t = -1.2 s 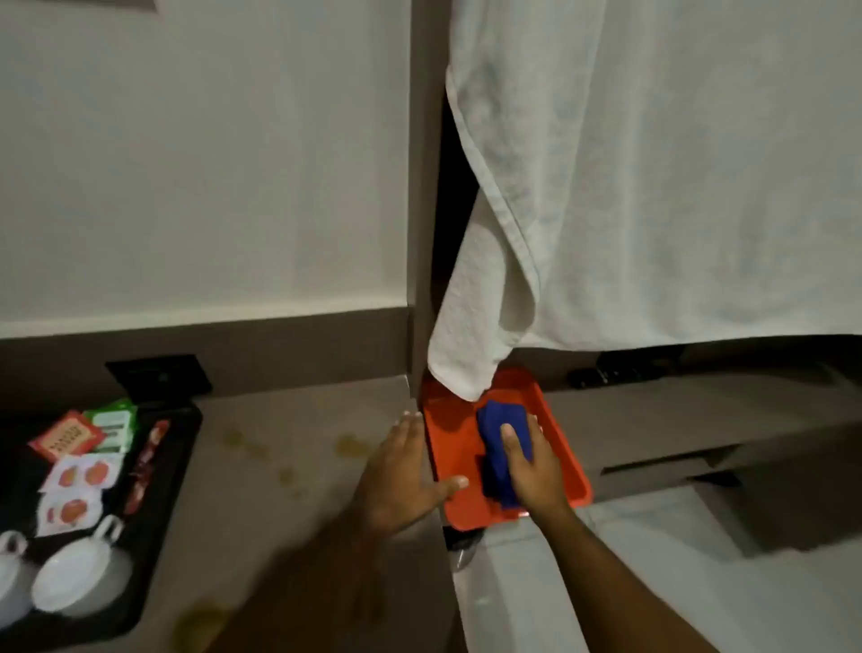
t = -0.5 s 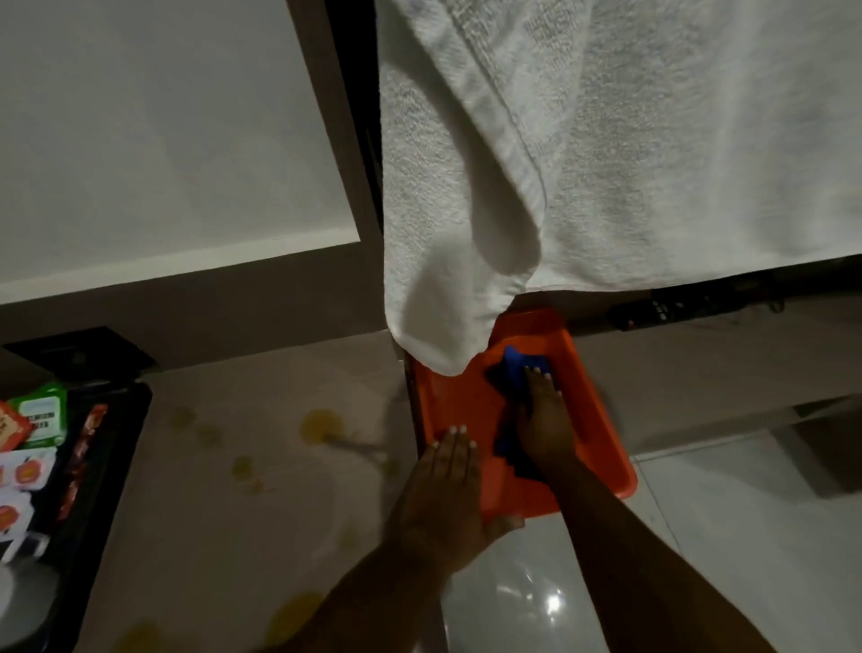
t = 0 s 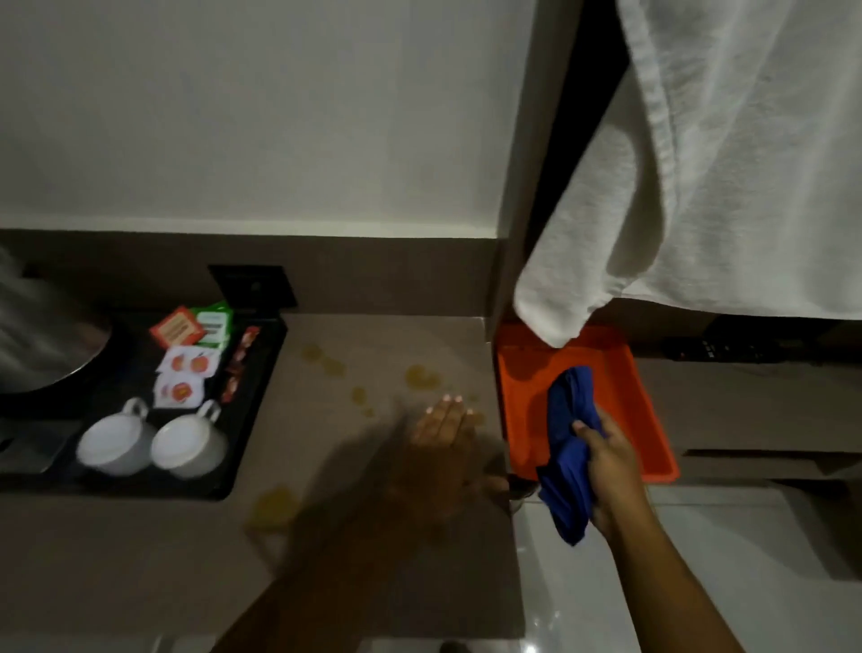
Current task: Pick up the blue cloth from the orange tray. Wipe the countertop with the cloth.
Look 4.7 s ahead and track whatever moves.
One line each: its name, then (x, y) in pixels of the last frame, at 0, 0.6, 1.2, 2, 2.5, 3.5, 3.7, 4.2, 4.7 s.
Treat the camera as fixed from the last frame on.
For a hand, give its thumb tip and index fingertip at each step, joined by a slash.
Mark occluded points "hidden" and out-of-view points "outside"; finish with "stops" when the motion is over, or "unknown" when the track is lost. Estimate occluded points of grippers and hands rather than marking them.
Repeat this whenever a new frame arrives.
blue cloth: (568, 452) (449, 515) (403, 540) (326, 503) (294, 514) (405, 544) (433, 492) (445, 523) (447, 478)
left hand: (504, 475)/(472, 402) (217, 566)/(184, 542) (192, 536)/(144, 510) (169, 537)/(107, 505) (166, 535)/(106, 505) (166, 539)/(106, 511) (168, 539)/(109, 513) (193, 526)/(115, 510) (193, 523)/(116, 509)
right hand: (574, 424)/(572, 400) (420, 486)/(440, 448) (381, 525)/(390, 479) (300, 489)/(325, 448) (266, 496)/(295, 453) (387, 537)/(395, 486) (412, 477)/(448, 452) (424, 509)/(440, 463) (428, 465)/(441, 425)

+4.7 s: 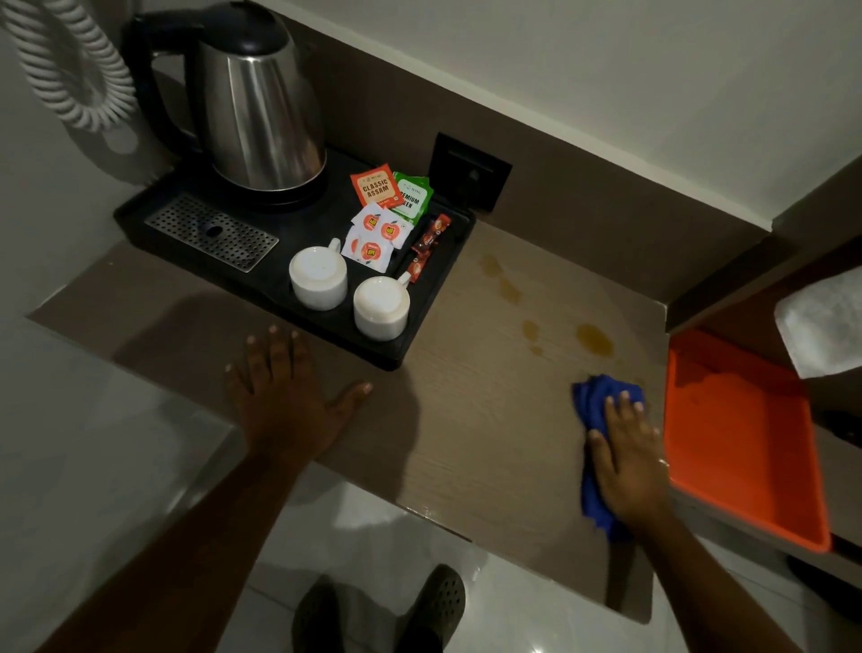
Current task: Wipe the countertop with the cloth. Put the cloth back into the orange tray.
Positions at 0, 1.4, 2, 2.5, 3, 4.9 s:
blue cloth: (607, 450) (554, 311) (560, 286) (586, 313) (509, 302) (848, 502)
left hand: (366, 383)/(293, 338) (366, 378)/(293, 335) (367, 380)/(293, 336) (367, 376)/(290, 331) (366, 379)/(291, 331) (726, 517)/(698, 437)
right hand: (596, 430)/(613, 397) (537, 296)/(563, 280) (550, 273)/(582, 270) (575, 306)/(585, 283) (492, 290)/(515, 267) outside/(855, 478)

